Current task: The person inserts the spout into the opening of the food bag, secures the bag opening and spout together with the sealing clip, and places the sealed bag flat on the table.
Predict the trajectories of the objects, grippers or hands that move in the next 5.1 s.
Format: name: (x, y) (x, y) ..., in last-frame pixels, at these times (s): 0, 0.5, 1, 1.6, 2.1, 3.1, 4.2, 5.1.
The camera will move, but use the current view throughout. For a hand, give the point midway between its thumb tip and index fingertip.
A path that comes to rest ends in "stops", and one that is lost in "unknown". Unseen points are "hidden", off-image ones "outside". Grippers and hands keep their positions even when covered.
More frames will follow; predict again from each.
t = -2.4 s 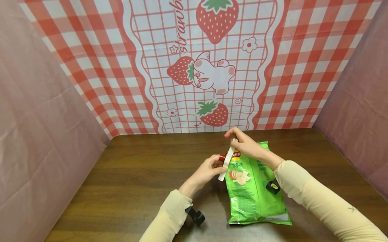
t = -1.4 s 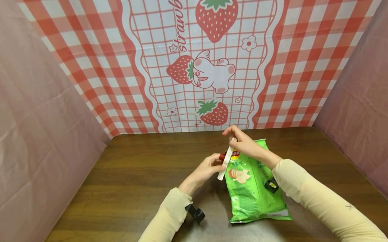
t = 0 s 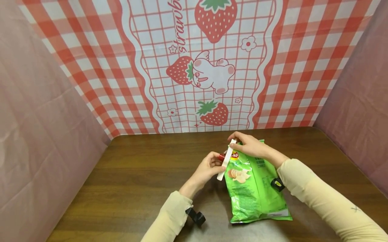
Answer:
green chip bag: (255, 184) (255, 183) (253, 179) (252, 179) (251, 178) (250, 177) (249, 175) (248, 175)

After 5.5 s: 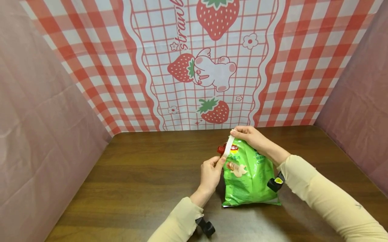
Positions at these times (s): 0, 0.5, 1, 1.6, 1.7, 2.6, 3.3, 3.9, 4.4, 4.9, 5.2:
green chip bag: (249, 172) (249, 172) (248, 172) (247, 173) (247, 173) (247, 172) (244, 171) (239, 165) (236, 164) (233, 163) (232, 162)
white sealing clip: (227, 150) (227, 149) (227, 149) (227, 150) (226, 150) (225, 150) (223, 147) (216, 144) (214, 143) (210, 142) (209, 141)
red spout: (221, 149) (221, 149) (221, 149) (221, 148) (220, 148) (220, 147) (217, 147) (210, 144) (208, 144) (205, 143) (204, 142)
left hand: (229, 159) (229, 158) (229, 158) (228, 158) (227, 158) (225, 158) (222, 158) (217, 156) (214, 154) (211, 153) (210, 153)
right hand: (235, 136) (235, 134) (234, 133) (235, 133) (234, 134) (235, 134) (242, 135) (254, 132) (252, 146) (248, 158) (245, 161)

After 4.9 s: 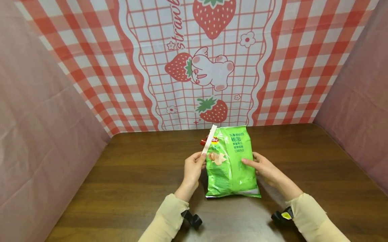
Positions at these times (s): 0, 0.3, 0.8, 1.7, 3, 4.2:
green chip bag: (231, 162) (230, 162) (231, 161) (228, 157) (223, 161) (224, 167)
white sealing clip: (209, 141) (208, 141) (208, 140) (207, 138) (203, 142) (204, 150)
left hand: (209, 153) (209, 152) (209, 153) (209, 157) (204, 158) (206, 162)

